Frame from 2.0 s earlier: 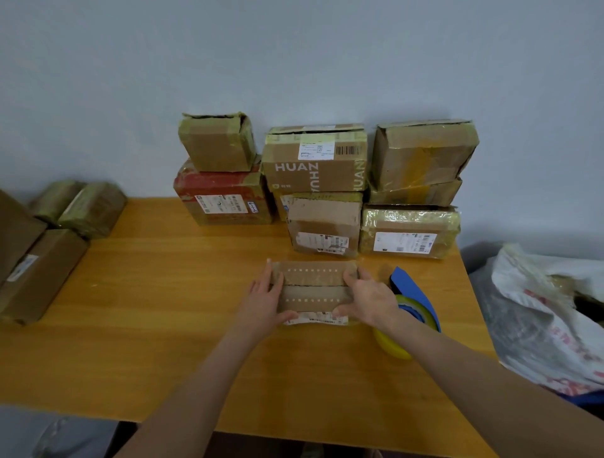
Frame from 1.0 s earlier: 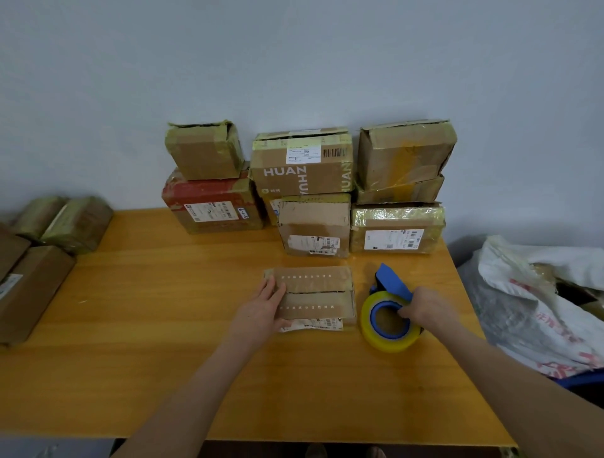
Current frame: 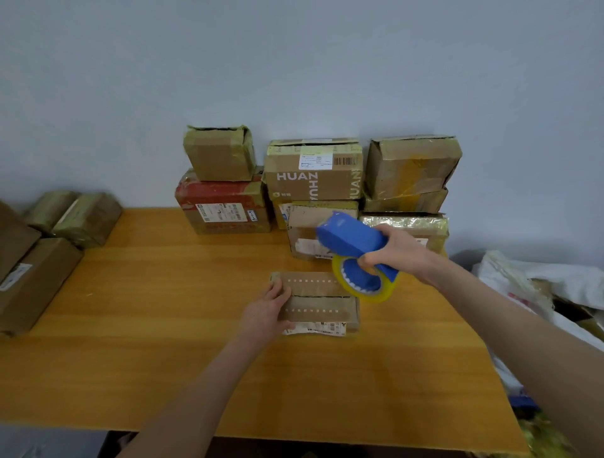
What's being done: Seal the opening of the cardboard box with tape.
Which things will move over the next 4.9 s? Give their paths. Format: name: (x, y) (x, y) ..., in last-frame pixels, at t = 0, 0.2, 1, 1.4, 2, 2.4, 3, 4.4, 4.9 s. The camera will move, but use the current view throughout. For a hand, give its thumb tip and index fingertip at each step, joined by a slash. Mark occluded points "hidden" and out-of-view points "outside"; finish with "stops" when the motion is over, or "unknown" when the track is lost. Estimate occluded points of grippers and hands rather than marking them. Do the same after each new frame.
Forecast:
small cardboard box with white dotted lines: (316, 302) (316, 312) (310, 312) (310, 312) (310, 312) (310, 312) (315, 311) (298, 306) (295, 305)
blue tape dispenser with yellowish tape roll: (360, 256) (317, 272) (316, 277) (308, 279) (326, 280) (325, 282) (324, 281) (355, 285) (364, 294)
left hand: (295, 321)/(289, 280) (293, 325)/(287, 281) (271, 274)/(279, 277) (270, 280)/(271, 279) (238, 288)/(237, 295) (258, 299)/(257, 305) (300, 319)/(286, 278) (284, 317)/(288, 282) (303, 322)/(299, 281)
right hand: (357, 264)/(362, 238) (320, 285)/(320, 256) (323, 290)/(318, 260) (310, 292)/(309, 262) (329, 291)/(321, 260) (324, 290)/(318, 260) (317, 291)/(315, 253) (345, 288)/(337, 257) (353, 301)/(345, 272)

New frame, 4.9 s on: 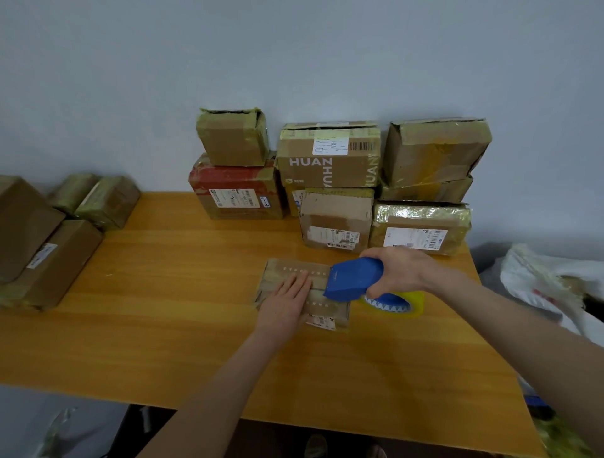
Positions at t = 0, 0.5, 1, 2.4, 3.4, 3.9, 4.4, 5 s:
small cardboard box with white dotted lines: (303, 294) (293, 293) (293, 291) (295, 290) (320, 290) (316, 286) stops
blue tape dispenser with yellowish tape roll: (374, 286) (362, 288) (380, 300) (391, 303) (391, 269) (379, 257) (367, 268) (364, 278)
left hand: (311, 311)/(309, 270) (306, 306)/(311, 271) (325, 325)/(318, 270) (333, 325)/(334, 277) (321, 332)/(340, 298) (321, 271)/(314, 254) (328, 258)/(333, 251) (315, 265)/(318, 265)
right hand: (363, 293)/(356, 263) (359, 298)/(351, 266) (378, 308)/(367, 279) (382, 308)/(377, 291) (393, 271)/(391, 242) (386, 262)/(375, 231) (380, 275)/(361, 241) (377, 285)/(357, 249)

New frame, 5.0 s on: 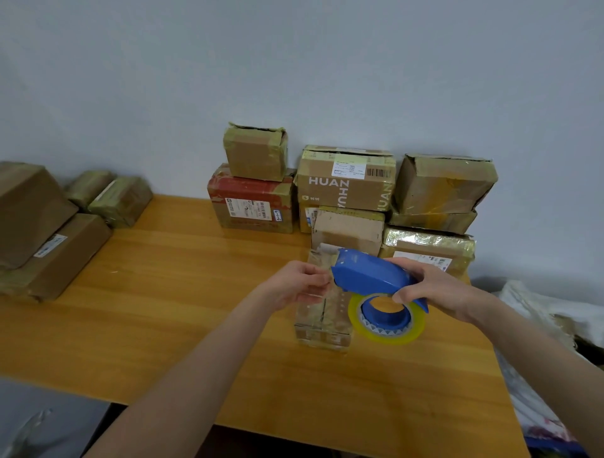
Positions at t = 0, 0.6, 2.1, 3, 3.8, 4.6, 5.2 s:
small cardboard box with white dotted lines: (327, 304) (327, 304) (327, 304) (317, 290) (317, 289) (320, 285) (321, 287)
blue tape dispenser with yellowish tape roll: (379, 295) (363, 311) (394, 343) (380, 339) (376, 338) (401, 323) (405, 332)
left hand: (331, 279)/(333, 279) (313, 295)/(315, 298) (283, 313)/(279, 297) (323, 336)/(331, 302) (321, 342)/(332, 304) (334, 337)/(339, 301) (333, 338)/(339, 301)
right hand: (393, 302)/(373, 267) (369, 329)/(360, 286) (397, 357)/(385, 316) (382, 355)/(374, 314) (371, 349)/(365, 321) (397, 308)/(402, 310) (418, 317)/(421, 335)

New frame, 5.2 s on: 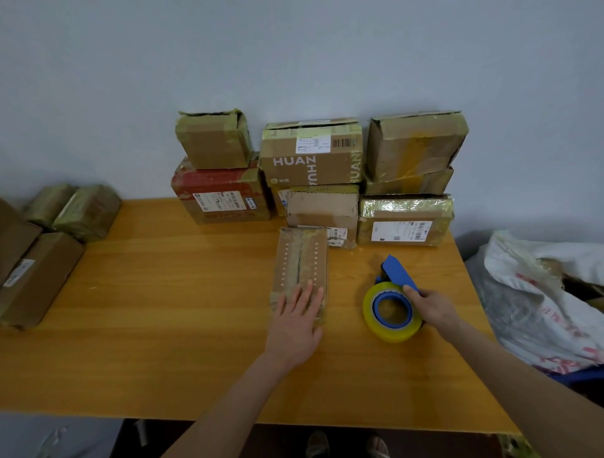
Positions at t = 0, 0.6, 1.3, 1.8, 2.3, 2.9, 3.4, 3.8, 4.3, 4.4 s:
small cardboard box with white dotted lines: (300, 271) (298, 270) (300, 272) (300, 272) (300, 268) (309, 274) (300, 295) (319, 290) (334, 289) (332, 289)
left hand: (319, 320)/(319, 283) (297, 323)/(295, 286) (272, 299)/(265, 286) (279, 305)/(271, 301) (289, 310)/(274, 274) (322, 307)/(291, 259) (288, 301)/(259, 277) (320, 304)/(289, 275) (327, 301)/(309, 281) (324, 302)/(307, 291)
right hand: (403, 285)/(408, 302) (301, 321)/(301, 284) (321, 295)/(334, 273) (317, 305)/(320, 277) (309, 312)/(315, 282) (346, 294)/(344, 288) (321, 301)/(330, 274) (396, 303)/(420, 301) (383, 282)/(390, 294) (383, 286)/(389, 292)

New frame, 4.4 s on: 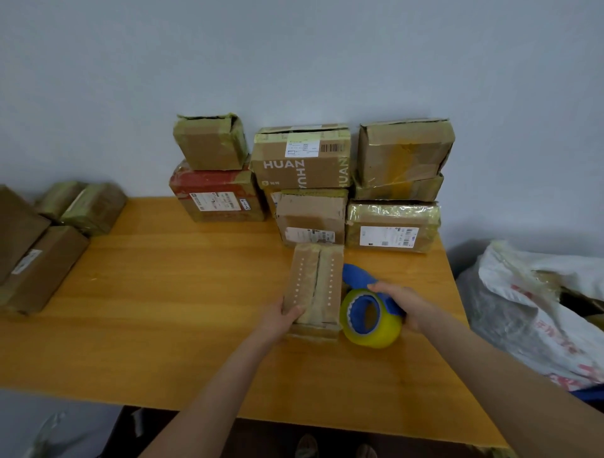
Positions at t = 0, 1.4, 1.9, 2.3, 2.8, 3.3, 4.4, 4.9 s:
small cardboard box with white dotted lines: (314, 290) (319, 282) (319, 282) (319, 282) (306, 278) stops
blue tape dispenser with yellowish tape roll: (371, 307) (357, 303) (402, 317) (388, 318) (368, 315) (384, 314) (376, 316) (395, 303)
left hand: (304, 302)/(290, 291) (294, 288)/(294, 299) (270, 303)/(270, 319) (285, 308)/(286, 312) (295, 304)/(283, 279) (323, 330)/(322, 292) stops
right hand: (363, 289)/(371, 296) (368, 324)/(362, 283) (409, 332)/(401, 294) (394, 333)/(385, 298) (368, 330)/(363, 294) (387, 328)/(373, 281) (370, 324)/(354, 297) (380, 293)/(384, 277)

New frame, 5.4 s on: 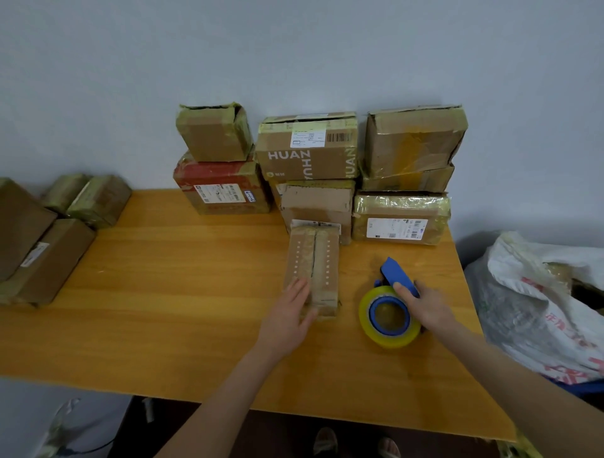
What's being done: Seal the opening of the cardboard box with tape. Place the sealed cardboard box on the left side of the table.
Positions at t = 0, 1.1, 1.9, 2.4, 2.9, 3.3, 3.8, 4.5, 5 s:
small cardboard box with white dotted lines: (312, 269) (313, 269) (313, 268) (219, 272) (203, 267) stops
blue tape dispenser with yellowish tape roll: (390, 305) (399, 300) (390, 306) (376, 296) stops
small cardboard box with pale flap and torn label: (317, 209) (317, 209) (317, 209) (317, 209) (311, 207) (303, 220) (296, 234) (292, 222) (269, 225)
cardboard box with shiny tape and white label: (401, 218) (401, 218) (401, 218) (401, 218) (401, 218) (401, 218) (401, 218) (377, 217) (386, 214)
left hand: (317, 305)/(308, 274) (297, 310)/(283, 292) (350, 293)/(344, 256) (237, 293)/(240, 262) (285, 214)/(268, 192) (281, 219)/(277, 210) (280, 232)/(248, 205) (279, 240)/(273, 203) (256, 248)/(247, 203)
right hand: (396, 283)/(409, 281) (323, 309)/(329, 287) (384, 298)/(403, 265) (389, 290)/(392, 265) (330, 224)/(353, 201) (320, 224)/(342, 218) (331, 218)/(349, 214) (349, 219)/(372, 206) (349, 213)/(372, 203)

